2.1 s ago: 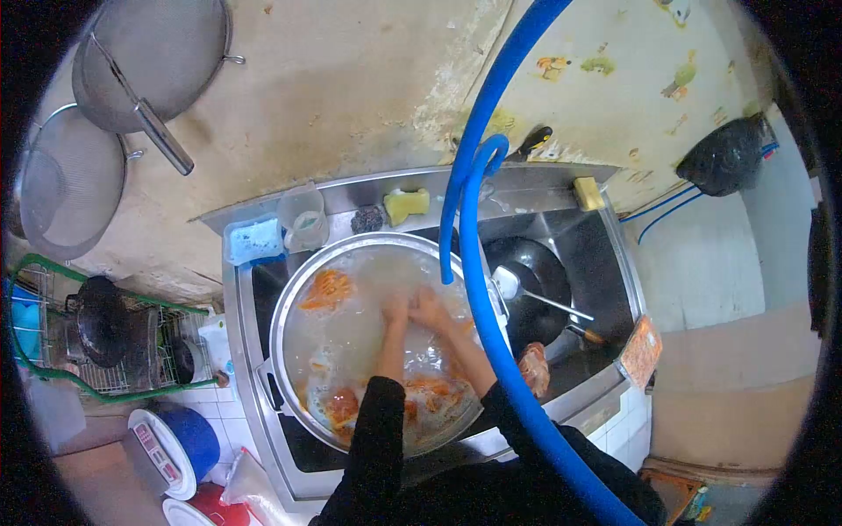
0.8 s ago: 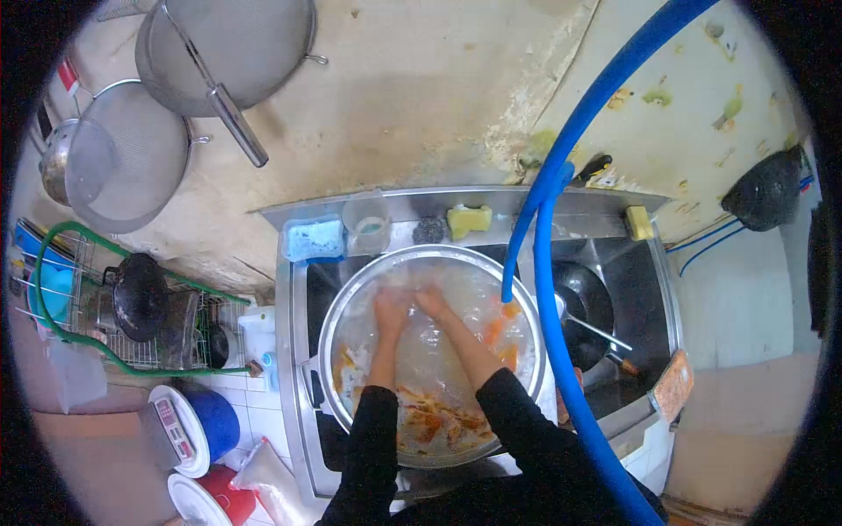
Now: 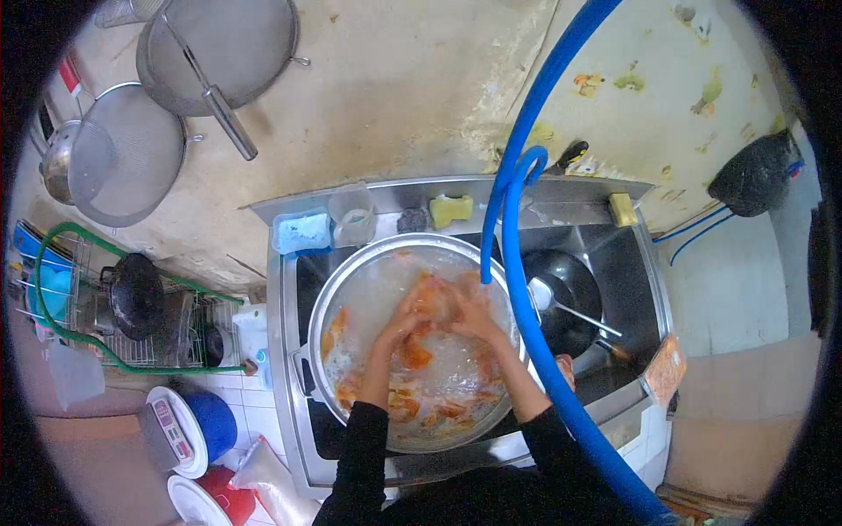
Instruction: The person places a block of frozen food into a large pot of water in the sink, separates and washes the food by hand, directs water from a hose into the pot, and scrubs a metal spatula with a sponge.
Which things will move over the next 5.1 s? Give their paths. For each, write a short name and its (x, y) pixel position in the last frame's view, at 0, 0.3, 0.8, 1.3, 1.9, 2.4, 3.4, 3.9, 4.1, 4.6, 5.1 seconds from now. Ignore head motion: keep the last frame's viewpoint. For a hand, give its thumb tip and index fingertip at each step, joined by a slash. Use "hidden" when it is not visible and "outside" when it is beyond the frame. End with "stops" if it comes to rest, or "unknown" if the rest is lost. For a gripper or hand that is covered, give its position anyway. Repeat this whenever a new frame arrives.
bunch of orange and white food pieces: (418, 352) (419, 373) (424, 373) (425, 371) (425, 353) (423, 334) (428, 348) (435, 326) (429, 340) (417, 328) (415, 311)
left hand: (426, 307)/(428, 297) (429, 281)/(428, 287) (380, 350)/(348, 329) (426, 393)/(379, 370) (392, 333)/(389, 334) (410, 316)/(391, 314) (452, 406)/(417, 381) (414, 355)/(409, 362) (403, 335)/(403, 338) (396, 381)/(354, 342) (390, 343)/(386, 338)
right hand: (444, 319)/(444, 283) (420, 311)/(424, 289) (466, 339)/(485, 308) (426, 422)/(449, 362) (418, 361)/(425, 363) (425, 326)/(426, 288) (450, 435)/(440, 395) (427, 388)/(436, 379) (433, 375)/(455, 371) (439, 372)/(433, 319) (397, 333)/(410, 328)

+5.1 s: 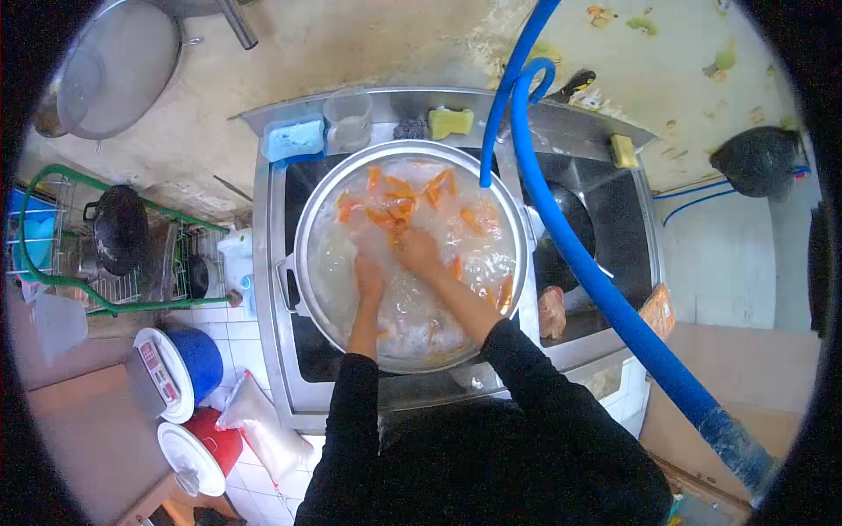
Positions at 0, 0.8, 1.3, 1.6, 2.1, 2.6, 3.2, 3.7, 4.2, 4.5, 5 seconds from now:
bunch of orange and white food pieces: (408, 221) (419, 235) (425, 230) (436, 246) (430, 255) (444, 257) (441, 251) (406, 263) (411, 257) stops
left hand: (380, 254)/(376, 249) (395, 175)/(382, 174) (382, 181)/(388, 188) (419, 222)/(412, 217) (421, 285)/(379, 294) (417, 269)/(412, 282) (424, 272)/(398, 253) (382, 235)/(382, 235) (415, 226)/(416, 209) (483, 196)/(486, 194) (548, 227)/(545, 241)
right hand: (388, 242)/(402, 239) (395, 204)/(396, 176) (417, 206)/(418, 195) (411, 226)/(418, 207) (449, 292)/(437, 266) (433, 275)/(430, 254) (479, 262)/(464, 208) (417, 229)/(409, 207) (548, 231)/(545, 224) (565, 257)/(570, 250) (565, 257)/(561, 258)

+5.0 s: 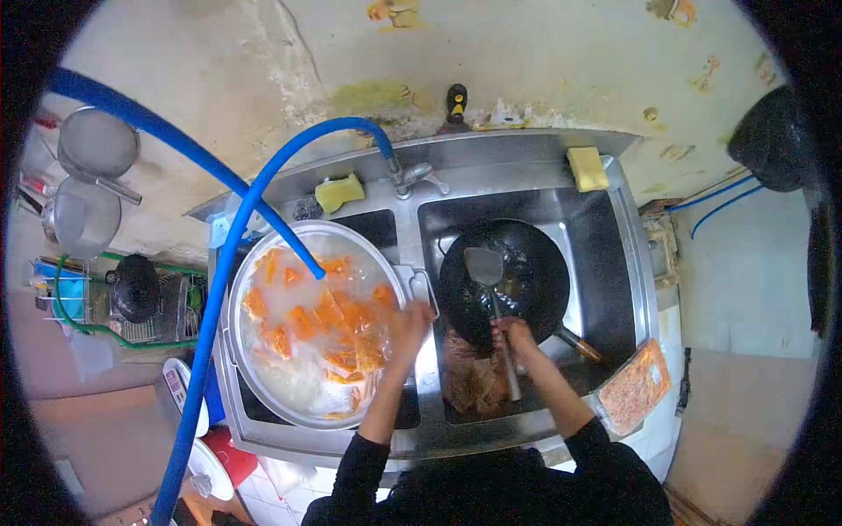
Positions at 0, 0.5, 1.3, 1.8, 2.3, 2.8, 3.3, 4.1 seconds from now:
metal spatula: (496, 313) (430, 319) (455, 333) (425, 379) (290, 429) (209, 371) (219, 353) (310, 405)
steel wool scrubber: (307, 209) (307, 209) (340, 238) (376, 268) (295, 370) (213, 228) (205, 238) (361, 344)
left hand: (420, 305)/(428, 317) (428, 344)/(431, 343) (445, 370)/(453, 356) (423, 409)/(432, 397) (295, 462)/(303, 441) (218, 404)/(225, 391) (222, 392)/(228, 371) (297, 443)/(310, 420)
right hand: (497, 320)/(493, 321) (440, 282)/(450, 279) (311, 207)/(303, 193) (371, 299)/(381, 267) (267, 393)/(280, 368) (203, 242)/(207, 224) (199, 252)/(196, 233) (351, 371)/(347, 347)

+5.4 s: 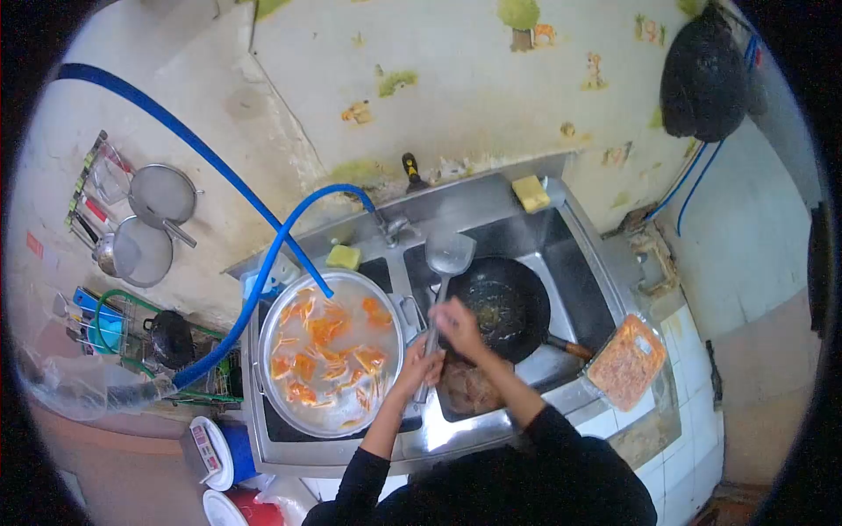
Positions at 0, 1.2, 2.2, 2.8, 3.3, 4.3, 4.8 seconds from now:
metal spatula: (438, 309) (467, 292) (470, 304) (422, 296) (436, 293) (426, 296) (449, 291)
steel wool scrubber: (442, 317) (469, 286) (474, 284) (465, 318) (467, 309) (495, 351) (476, 314)
left hand: (442, 355)/(439, 333) (461, 356)/(451, 370) (446, 310)/(461, 318) (395, 253)/(404, 273) (405, 246)/(412, 275) (404, 247)/(407, 259) (419, 243)/(428, 272)
right hand: (438, 319)/(437, 313) (456, 285)/(458, 279) (462, 282)/(480, 274) (458, 322)/(463, 307) (456, 323)/(463, 321) (492, 357)/(499, 336) (471, 331)/(466, 329)

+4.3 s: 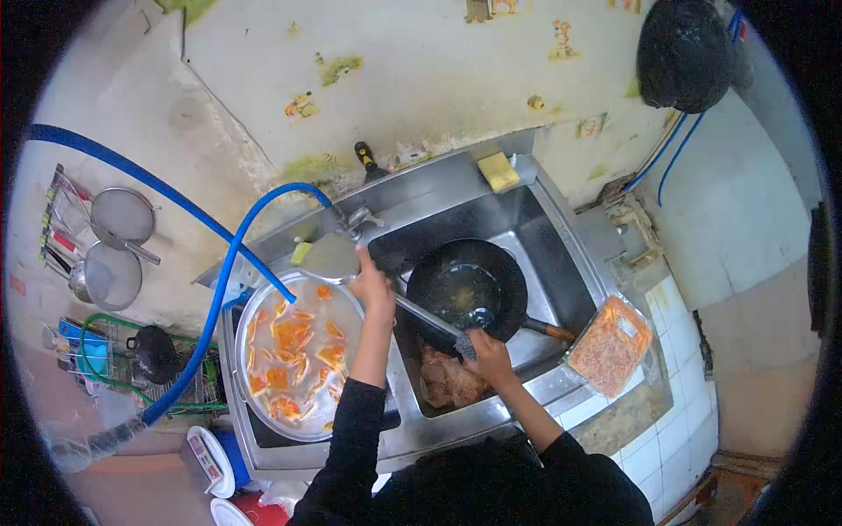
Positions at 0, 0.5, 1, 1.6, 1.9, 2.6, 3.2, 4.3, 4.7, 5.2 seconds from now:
metal spatula: (388, 295) (409, 289) (397, 274) (385, 277) (393, 281) (406, 288) (397, 275) (379, 404) (377, 427) (379, 427)
steel wool scrubber: (467, 346) (440, 313) (457, 324) (447, 318) (478, 338) (452, 325) (500, 332) (405, 357) (398, 362) (398, 360)
left hand: (360, 245)/(365, 257) (373, 241)/(384, 271) (373, 237)/(390, 254) (368, 239)/(372, 269) (378, 248)/(381, 266) (399, 254)/(404, 285) (366, 229)/(368, 254) (389, 395)/(392, 407) (391, 402)/(395, 413) (393, 411)/(395, 412)
right hand: (464, 352)/(470, 330) (435, 331)/(431, 329) (452, 331)/(458, 321) (447, 339)/(446, 337) (476, 348)/(481, 329) (444, 340)/(448, 334) (498, 347)/(493, 336) (406, 365)/(406, 343) (395, 365)/(398, 356) (393, 366)/(396, 357)

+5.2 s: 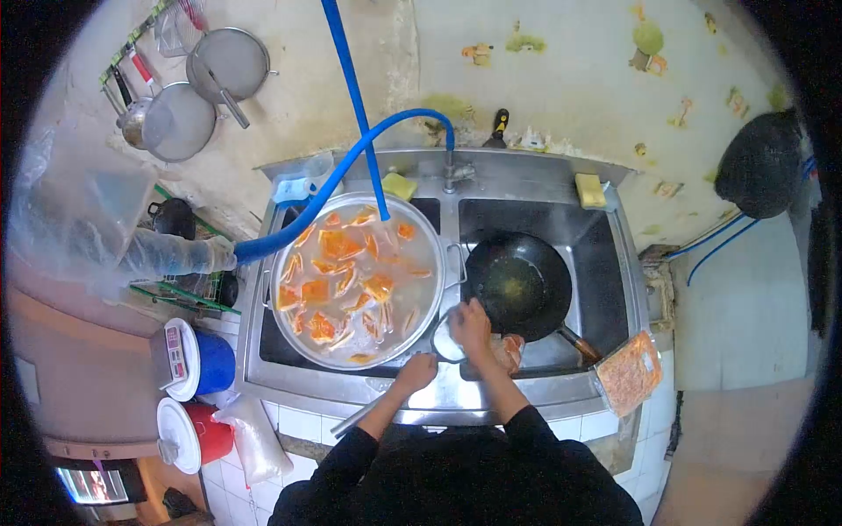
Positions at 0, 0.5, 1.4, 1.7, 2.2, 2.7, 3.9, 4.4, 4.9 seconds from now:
metal spatula: (412, 375) (407, 386) (399, 380) (402, 381) (395, 373) (393, 375) (397, 384) (396, 386) (391, 390)
steel wool scrubber: (460, 314) (465, 326) (475, 354) (485, 363) (460, 372) (437, 374) (446, 355) (443, 343) (459, 347)
left hand: (434, 362)/(432, 365) (433, 373)/(431, 373) (438, 369)/(423, 368) (439, 370)/(424, 369) (434, 378)/(426, 373) (426, 375)/(421, 373) (423, 373)/(420, 382) (425, 372)/(418, 377) (415, 378)/(410, 383)
right hand: (453, 318)/(459, 311) (462, 325)/(468, 322) (471, 355)/(476, 345) (484, 361)/(489, 351) (456, 382)/(454, 373) (434, 385)/(435, 375) (440, 354)/(444, 344) (436, 341)/(441, 339) (449, 341)/(455, 338)

